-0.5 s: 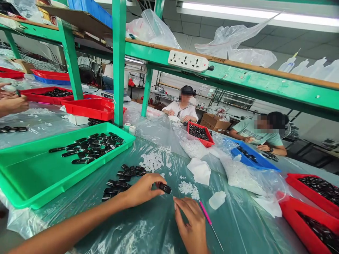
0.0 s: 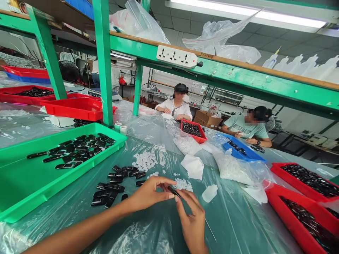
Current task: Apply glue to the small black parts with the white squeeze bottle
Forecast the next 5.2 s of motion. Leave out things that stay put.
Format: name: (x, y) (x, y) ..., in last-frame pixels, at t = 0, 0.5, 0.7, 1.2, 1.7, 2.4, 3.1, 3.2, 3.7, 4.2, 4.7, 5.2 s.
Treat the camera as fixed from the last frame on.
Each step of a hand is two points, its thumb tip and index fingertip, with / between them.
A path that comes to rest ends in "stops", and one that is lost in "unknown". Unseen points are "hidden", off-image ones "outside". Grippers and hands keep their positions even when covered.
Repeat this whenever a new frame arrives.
small black plastic part: (174, 191) (174, 190) (173, 189) (168, 189) (169, 197) (168, 197) (166, 194) stops
white squeeze bottle: (210, 193) (210, 193) (210, 193) (210, 193) (208, 191) (196, 190) (187, 197) stops
left hand: (173, 196)/(177, 187) (174, 183)/(179, 183) (174, 184)/(178, 184) (172, 194)/(171, 192) (171, 201)/(176, 200) (171, 206)/(173, 199) (169, 200)/(171, 196) (169, 200)/(171, 196) (169, 201)/(171, 198) (169, 202)/(172, 196) (170, 199)/(176, 198) (169, 200)/(172, 197)
right hand: (178, 199)/(175, 190) (179, 193)/(176, 184) (178, 194)/(175, 186) (205, 184)/(214, 174) (207, 193)/(207, 191) (202, 187)/(195, 191) (189, 190)/(186, 193) (187, 192)/(185, 195) (186, 196)/(186, 197) (184, 197)/(185, 199) (186, 197)/(187, 198) (187, 194)/(186, 198)

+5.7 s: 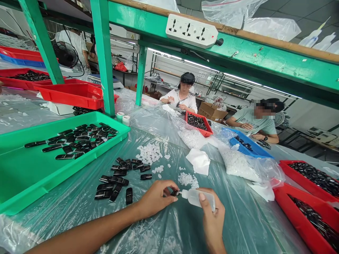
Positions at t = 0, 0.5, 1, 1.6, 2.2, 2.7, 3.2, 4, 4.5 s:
right hand: (200, 193)/(197, 195) (196, 197)/(195, 197) (195, 196)/(196, 196) (192, 199)/(194, 198) (193, 199)/(194, 198) (194, 195)/(194, 196) (195, 195)/(195, 199) (196, 196)/(197, 197) (198, 194)/(198, 197)

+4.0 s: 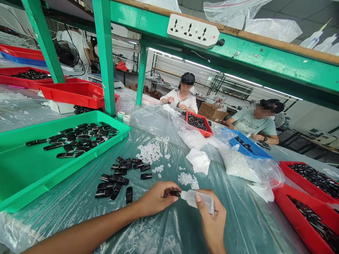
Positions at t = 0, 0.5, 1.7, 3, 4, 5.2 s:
white squeeze bottle: (198, 200) (199, 200) (200, 200) (198, 192) (197, 192) (200, 199)
left hand: (178, 199)/(182, 195) (176, 198)/(178, 195) (178, 198)/(184, 193) (178, 197)/(183, 188) (179, 195)/(183, 190) (176, 195)/(181, 190)
right hand: (196, 196)/(197, 197) (198, 194)/(198, 196) (201, 192)/(200, 197) (206, 184)/(202, 196) (206, 185)/(201, 196) (200, 193)/(199, 194)

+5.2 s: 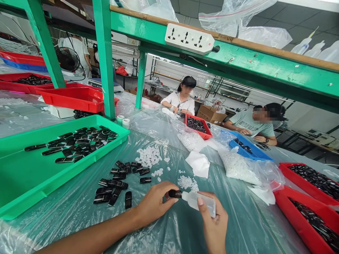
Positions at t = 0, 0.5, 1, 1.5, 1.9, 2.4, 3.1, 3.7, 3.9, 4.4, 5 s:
small black plastic part: (175, 194) (176, 194) (174, 196) (174, 192) (174, 194) (173, 195) (175, 193) (177, 204) stops
white squeeze bottle: (200, 202) (198, 197) (202, 194) (197, 196) (198, 198) (198, 200) (210, 183) (224, 196) stops
pink-handled needle tool: hidden hidden hidden hidden hidden hidden hidden (208, 210) (208, 210) (207, 199) (203, 202)
left hand: (176, 199)/(181, 194) (177, 200)/(180, 194) (178, 201)/(179, 197) (178, 198)/(180, 193) (179, 200)/(181, 195) (178, 199)/(182, 196) (180, 198)/(182, 193) (181, 210)/(188, 204) (180, 210)/(188, 204) (181, 211)/(188, 209) (180, 210)/(189, 209)
right hand: (199, 196)/(199, 197) (208, 190)/(198, 194) (210, 189)/(202, 194) (204, 190)/(199, 197) (202, 191)/(195, 193) (199, 195)/(196, 194) (213, 187)/(207, 182) (219, 192)/(227, 192) (225, 186)/(234, 184) (211, 200)/(210, 204) (206, 205)/(202, 201)

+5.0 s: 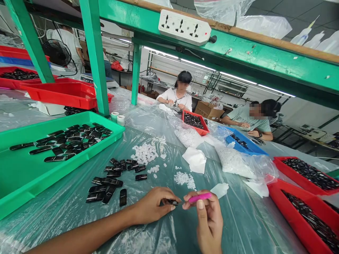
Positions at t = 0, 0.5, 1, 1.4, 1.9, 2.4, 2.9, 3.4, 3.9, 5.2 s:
small black plastic part: (171, 202) (172, 197) (171, 196) (172, 199) (173, 204) (173, 222) (174, 232) (174, 212) (175, 197) (172, 194)
pink-handled needle tool: (197, 199) (194, 209) (193, 220) (201, 223) (201, 196) (201, 198) (201, 201) stops
tiny white plastic piece: hidden hidden hidden hidden hidden hidden hidden (175, 187) (179, 193) (176, 192)
left hand: (175, 206)/(184, 205) (176, 200)/(184, 199) (176, 199)/(183, 196) (176, 202)/(185, 200) (175, 209)/(184, 205) (175, 234)/(186, 228) (174, 244)/(186, 237) (181, 223)/(182, 223) (179, 201)/(176, 213) (178, 196)/(176, 208)
right hand: (200, 201)/(196, 197) (197, 215)/(193, 206) (195, 222)/(191, 215) (202, 227)/(199, 219) (204, 195)/(205, 201) (183, 191)/(181, 194) (153, 178)/(148, 177) (179, 189)/(175, 184) (181, 197)/(179, 190) (196, 188)/(192, 184)

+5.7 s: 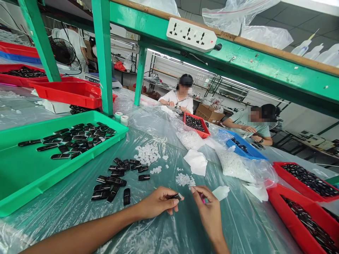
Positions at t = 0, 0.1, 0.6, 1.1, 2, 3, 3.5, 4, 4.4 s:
left hand: (181, 201)/(186, 202) (182, 201)/(185, 204) (182, 200)/(183, 211) (179, 199)/(175, 210) (179, 193)/(183, 204) (122, 125)/(116, 114) (132, 155)/(129, 159) unknown
right hand: (194, 190)/(191, 190) (189, 193)/(187, 194) (184, 200)/(180, 196) (181, 202)/(179, 195) (184, 198)/(180, 192) (187, 198)/(182, 194) (180, 201)/(175, 196) (179, 202)/(174, 209) (180, 200)/(178, 213)

